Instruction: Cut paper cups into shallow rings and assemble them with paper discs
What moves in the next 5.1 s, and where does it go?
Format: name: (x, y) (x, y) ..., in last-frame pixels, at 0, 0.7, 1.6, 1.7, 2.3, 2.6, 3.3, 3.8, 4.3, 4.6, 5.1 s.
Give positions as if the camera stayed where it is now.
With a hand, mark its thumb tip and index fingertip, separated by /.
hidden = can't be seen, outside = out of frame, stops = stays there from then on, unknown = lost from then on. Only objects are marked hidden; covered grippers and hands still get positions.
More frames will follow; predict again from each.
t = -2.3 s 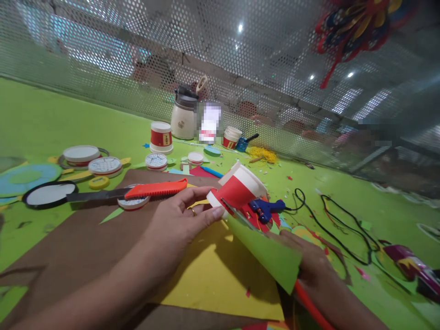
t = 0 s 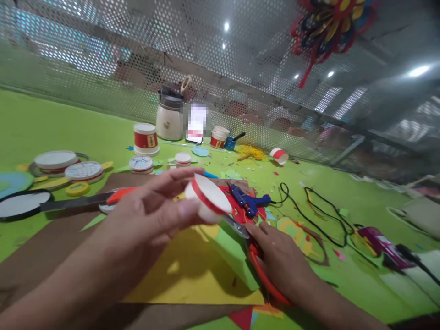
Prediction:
red and white paper cup base: (208, 199) hidden (225, 253) (227, 260) (222, 227) (216, 208) (222, 211) (226, 217) (225, 216) (224, 217) (220, 219)
red-handled scissors: (249, 241) (242, 233) (238, 228) (238, 228) (254, 219) (277, 216) (255, 232) (255, 232) (257, 232) (259, 233) (263, 235)
right hand: (255, 248)/(243, 233) (242, 242)/(240, 220) (248, 241)/(238, 219) (246, 243)/(237, 221) (254, 230)/(249, 204) (265, 223)/(254, 197) (234, 259)/(240, 212) (237, 256)/(242, 211) (238, 255)/(243, 218) (239, 255)/(242, 215) (245, 264)/(245, 214)

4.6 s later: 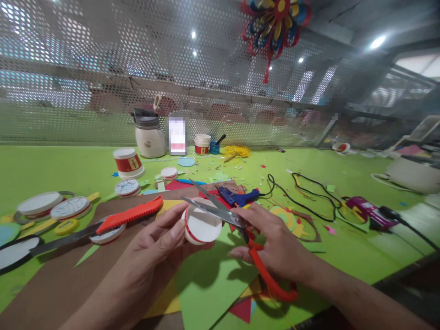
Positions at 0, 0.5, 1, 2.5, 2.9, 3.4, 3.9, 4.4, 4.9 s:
red and white paper cup base: (202, 224) (201, 226) (202, 231) (198, 242) (195, 236) (199, 230) (197, 233) (200, 239) (199, 238)
red-handled scissors: (245, 229) (247, 231) (247, 232) (249, 237) stops
left hand: (191, 220)/(199, 203) (189, 223)/(197, 202) (186, 227)/(198, 204) (181, 229)/(203, 227) (179, 219)/(202, 224) (189, 231)/(206, 216) (182, 230)/(204, 216) (183, 230)/(202, 215) (181, 226)/(204, 222)
right hand: (230, 254)/(228, 216) (233, 261)/(230, 215) (234, 265)/(228, 215) (237, 269)/(232, 221) (235, 262)/(231, 223) (233, 261)/(231, 221) (235, 265)/(232, 225) (236, 268)/(232, 221) (237, 266)/(233, 222)

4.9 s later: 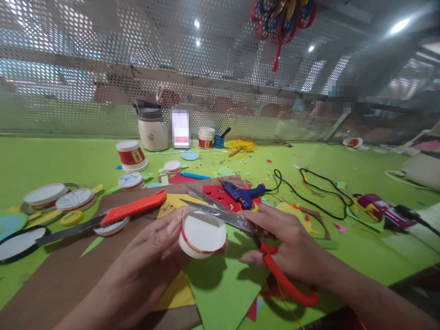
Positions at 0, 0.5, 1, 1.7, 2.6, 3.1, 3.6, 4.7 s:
red and white paper cup base: (203, 234) (204, 235) (199, 235) (201, 240) (199, 237) (199, 238) (203, 219) (202, 229)
left hand: (184, 221)/(208, 217) (187, 222)/(211, 219) (182, 219)/(208, 223) (188, 221)/(209, 226) (189, 214)/(212, 228) (190, 212)/(212, 229) (196, 223)/(206, 202) (190, 216)/(213, 225)
right hand: (242, 263)/(238, 217) (240, 266)/(237, 216) (243, 268)/(239, 224) (241, 269)/(236, 218) (238, 263)/(235, 218) (238, 264)/(236, 222) (238, 251)/(235, 217) (236, 257)/(235, 219)

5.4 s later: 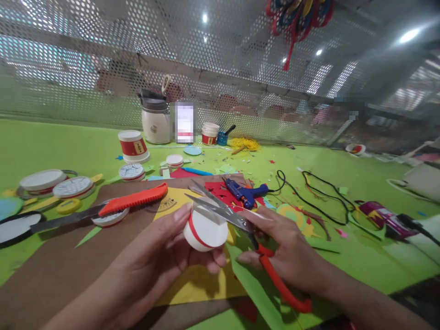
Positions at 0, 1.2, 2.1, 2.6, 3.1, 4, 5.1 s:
red and white paper cup base: (206, 227) (204, 241) (208, 215) (208, 219) (210, 227) (209, 238) (206, 245)
red-handled scissors: (250, 234) (255, 241) (252, 229) (255, 233) (255, 233) (256, 237) (258, 241)
left hand: (192, 208)/(220, 232) (191, 214)/(225, 245) (199, 214)/(216, 209) (192, 214)/(220, 217) (191, 216)/(225, 231) (194, 219)/(229, 247) (194, 222)/(226, 254)
right hand: (238, 261)/(238, 220) (239, 273)/(240, 229) (237, 250)/(239, 219) (240, 254)/(239, 215) (241, 257)/(239, 218) (242, 264)/(238, 218) (243, 269)/(241, 226)

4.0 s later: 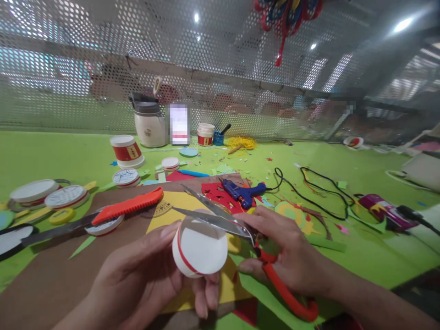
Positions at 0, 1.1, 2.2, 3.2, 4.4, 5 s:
red and white paper cup base: (200, 246) (197, 253) (203, 227) (204, 235) (195, 229) (194, 230)
left hand: (184, 226)/(221, 254) (184, 230)/(217, 262) (191, 230)/(205, 204) (182, 229)/(197, 206) (177, 219)/(202, 212) (176, 216)/(208, 216)
right hand: (239, 269)/(234, 221) (240, 273)/(237, 229) (237, 258)/(236, 217) (239, 260)/(236, 219) (238, 264)/(238, 233) (237, 261)/(239, 234)

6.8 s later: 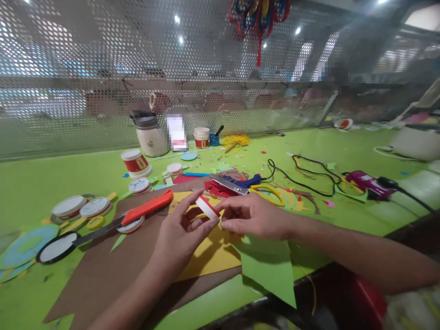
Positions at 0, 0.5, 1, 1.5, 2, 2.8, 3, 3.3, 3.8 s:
red and white paper cup base: (208, 207) (197, 200) (209, 216) (205, 209) (219, 218) (216, 217) (207, 202) (207, 200) (204, 213)
red-handled scissors: (237, 188) (237, 188) (237, 188) (237, 188) (243, 203) (319, 157) (286, 170) (250, 196) (249, 195)
green paper sheet: (268, 264) (268, 264) (261, 247) (216, 230) (230, 233) stops
yellow-handled scissors: (267, 192) (267, 192) (270, 196) (270, 196) (261, 210) (305, 189) (310, 205) hidden hidden
long green paper strip: (310, 214) (310, 214) (310, 214) (310, 214) (310, 214) (335, 263) (337, 266) (342, 271) (342, 271)
left hand: (218, 215)/(206, 191) (198, 200)/(207, 193) (208, 216)/(213, 192) (200, 209)/(206, 184) (228, 222)/(219, 198) (224, 217)/(216, 201) (208, 200)/(211, 196) (201, 203)/(212, 200) (196, 211)/(204, 209)
right hand: (223, 226)/(211, 217) (259, 199)/(252, 195) (288, 249)/(264, 246) (213, 238)/(205, 236) (253, 216)/(251, 201) (306, 168)/(279, 161) (275, 185)/(258, 173) (240, 203)/(234, 191) (248, 206)/(241, 191)

